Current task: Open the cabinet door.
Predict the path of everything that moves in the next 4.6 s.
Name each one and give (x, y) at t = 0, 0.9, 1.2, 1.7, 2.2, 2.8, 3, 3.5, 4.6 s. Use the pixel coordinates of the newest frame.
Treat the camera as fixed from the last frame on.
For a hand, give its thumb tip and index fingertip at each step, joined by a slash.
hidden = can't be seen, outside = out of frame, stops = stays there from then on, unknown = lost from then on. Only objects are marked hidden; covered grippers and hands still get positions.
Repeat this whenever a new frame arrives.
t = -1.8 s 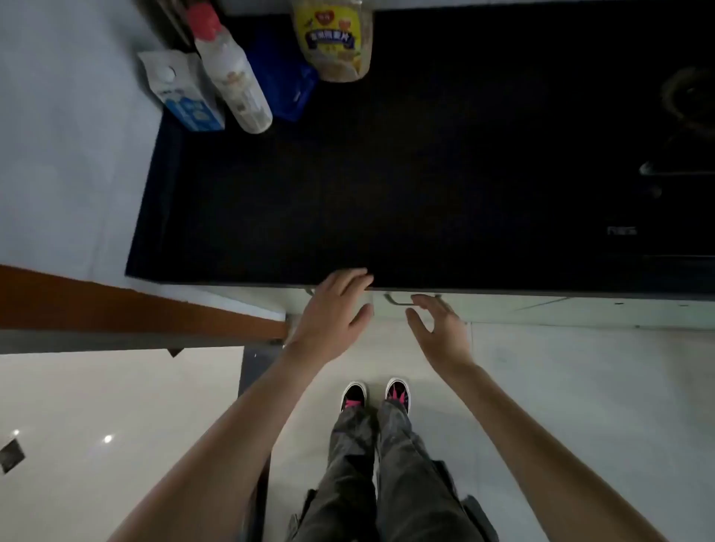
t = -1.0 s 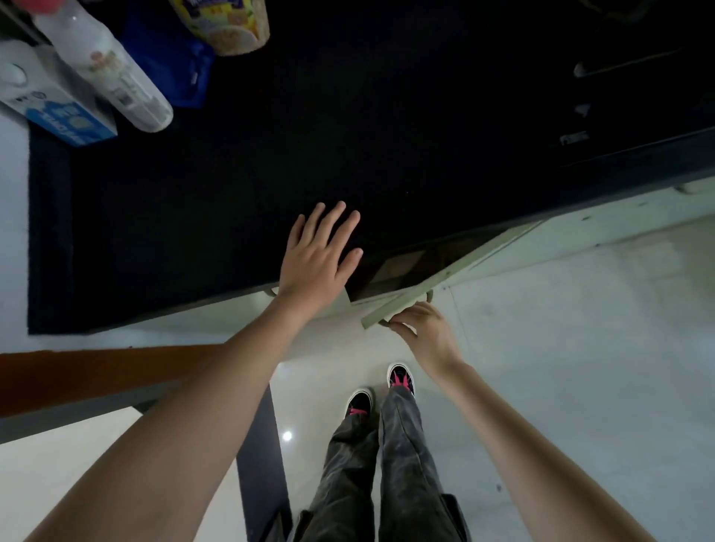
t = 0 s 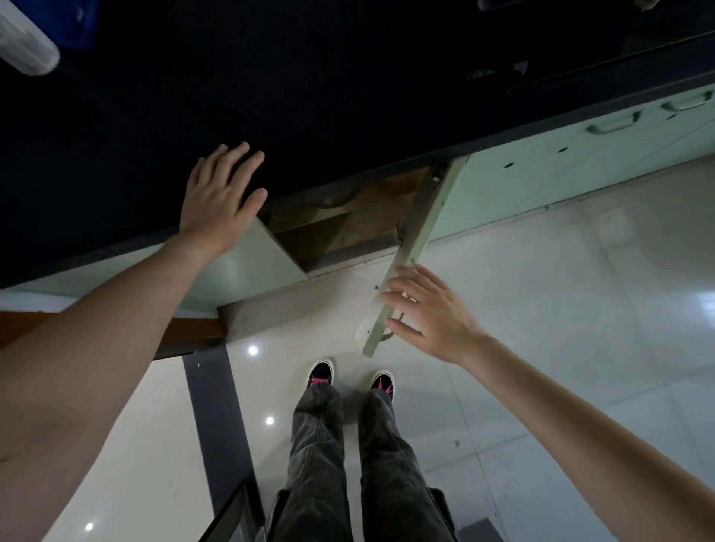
light green cabinet door: (413, 248) (464, 262) (470, 259) (475, 272) stops
light green cabinet door: (207, 274) (207, 274) (207, 274) (207, 274) (205, 278) (198, 294) (182, 322) (172, 328) (109, 375)
left hand: (258, 189)/(256, 157) (255, 185)/(257, 152) (253, 186)/(254, 153) (219, 197)/(214, 171) (235, 254)/(230, 238) (239, 310)/(237, 316) (222, 376)/(220, 375) (174, 392)/(164, 384) (53, 486)/(57, 469)
right hand: (389, 314)/(389, 299) (505, 312)/(516, 304) (519, 299)/(524, 295) (303, 208)/(299, 183) (209, 200)/(196, 166) (206, 201)/(192, 166) (205, 200)/(191, 165) (209, 196)/(197, 161) (210, 193)/(198, 157)

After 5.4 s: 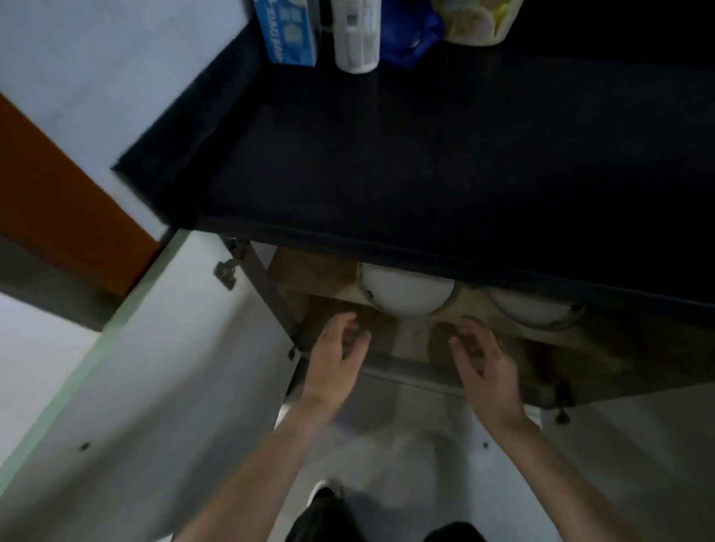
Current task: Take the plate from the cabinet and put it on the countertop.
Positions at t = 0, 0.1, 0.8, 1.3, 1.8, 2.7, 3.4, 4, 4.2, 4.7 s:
white plate with 'Life' lettering: (407, 287) (407, 287) (398, 295) (488, 487) hidden hidden hidden hidden hidden hidden
left hand: (368, 334)/(363, 320) (363, 306)/(360, 298) (356, 280)/(362, 292) (325, 425)/(331, 449) unknown
right hand: (453, 342)/(457, 323) (448, 319)/(450, 307) (444, 301)/(439, 288) (574, 492)/(557, 506) unknown

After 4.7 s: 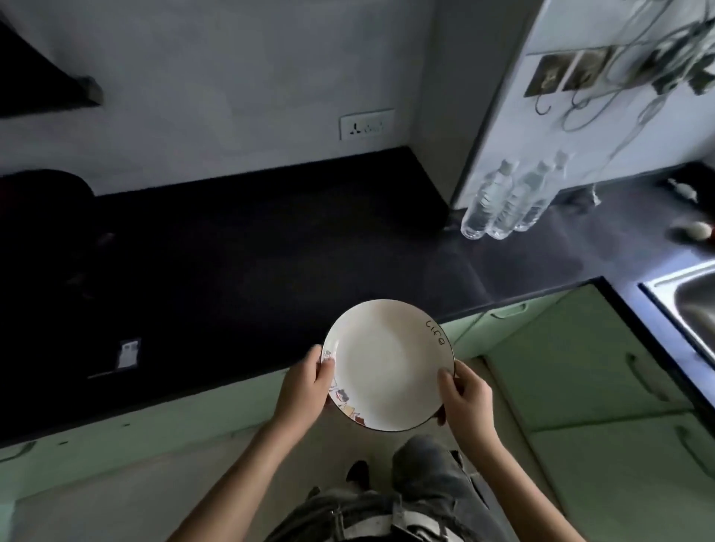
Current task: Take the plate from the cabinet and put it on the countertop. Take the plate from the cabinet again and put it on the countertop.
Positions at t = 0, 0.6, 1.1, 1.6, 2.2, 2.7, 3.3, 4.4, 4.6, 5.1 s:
white plate with 'Life' lettering: (388, 364) (382, 215) (364, 188) (365, 182) (371, 169) hidden hidden hidden hidden hidden
left hand: (327, 359)/(320, 376) (340, 239)/(343, 245) (332, 201)/(334, 204) (334, 195)/(334, 199) (346, 289)/(350, 286) outside outside unknown
right hand: (445, 374)/(432, 378) (414, 218)/(410, 224) (394, 192)/(388, 195) (393, 187)/(389, 190) (399, 261)/(395, 268) (352, 414)/(361, 428) outside outside outside outside

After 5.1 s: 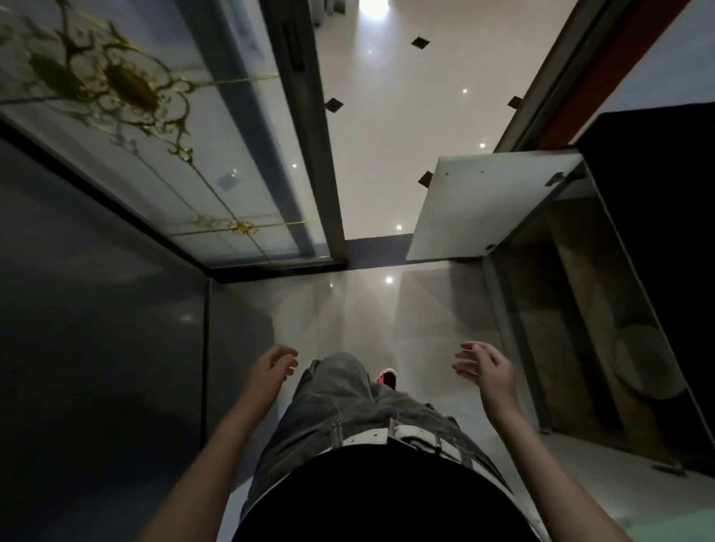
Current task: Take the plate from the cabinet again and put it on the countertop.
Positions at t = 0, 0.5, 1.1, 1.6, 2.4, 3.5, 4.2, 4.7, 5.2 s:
white plate with 'Life' lettering: (650, 361) (650, 361) (650, 361) (650, 361) (590, 348) (513, 368) outside outside hidden
left hand: (289, 361)/(299, 362) (376, 225)/(382, 229) (519, 257)/(524, 264) (607, 323)/(609, 326) (567, 320)/(573, 322) (524, 324)/(519, 324) outside outside unknown
right hand: (474, 350)/(460, 350) (520, 321)/(508, 312) (593, 372)/(592, 360) (637, 396)/(626, 391) (577, 386)/(574, 378) (449, 397)/(463, 394) outside outside unknown

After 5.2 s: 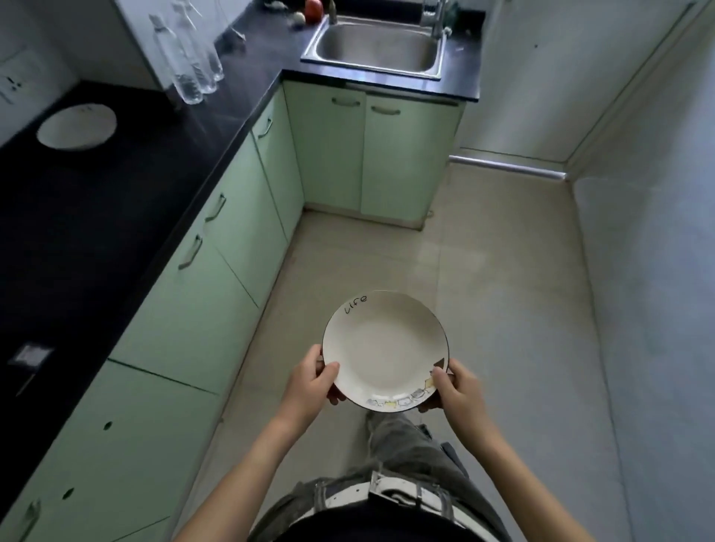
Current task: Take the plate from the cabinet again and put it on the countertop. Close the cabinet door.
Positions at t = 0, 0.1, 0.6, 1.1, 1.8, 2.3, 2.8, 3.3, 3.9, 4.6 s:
white plate with 'Life' lettering: (385, 351) (378, 302) (303, 171) (205, 108) (88, 122) (25, 169) (13, 175) (9, 171) (3, 123) hidden
left hand: (335, 367)/(336, 368) (333, 321)/(333, 325) (275, 198)/(276, 204) (190, 141)/(193, 146) (91, 159)/(87, 157) (18, 203)/(16, 204) (11, 209)/(9, 209) (2, 207)/(5, 215) (154, 217)/(149, 210) (403, 266)/(397, 265)
right hand: (435, 372)/(426, 382) (425, 322)/(418, 328) (344, 181)/(335, 184) (244, 112)/(238, 115) (120, 119)/(116, 121) (65, 162)/(63, 167) (54, 165)/(54, 171) (58, 163)/(63, 169) (146, 168)/(151, 172) (262, 295)/(271, 291)

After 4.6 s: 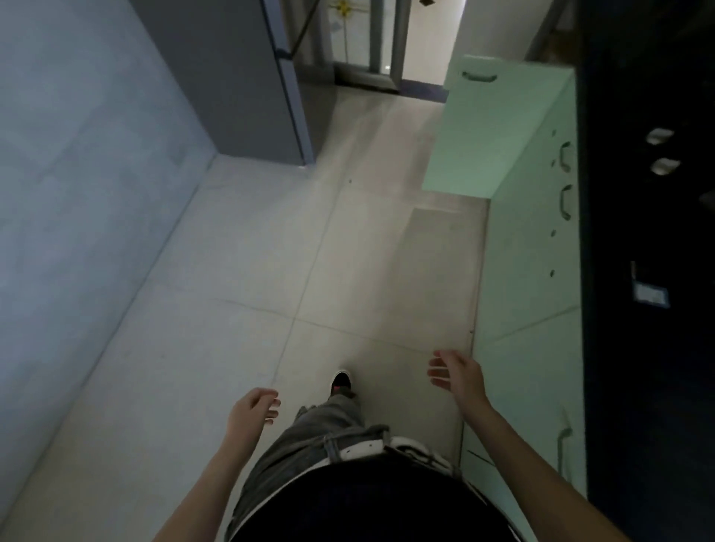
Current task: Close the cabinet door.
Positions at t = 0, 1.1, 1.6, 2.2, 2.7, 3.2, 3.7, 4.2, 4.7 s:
light green cabinet door: (492, 125) (492, 125) (492, 125) (492, 125) (492, 125) (490, 114) (512, 83) (542, 70) (554, 63)
left hand: (271, 400)/(279, 403) (309, 116)/(316, 116) (355, 14)/(360, 16) outside outside (582, 13)/(598, 18) (591, 9)/(605, 17) stops
right hand: (442, 355)/(433, 359) (436, 86)/(429, 92) (457, 30)/(451, 35) outside (522, 33)/(525, 24) (511, 73)/(519, 73) (528, 40)/(532, 57) (558, 35)/(550, 58) (568, 34)/(564, 58)

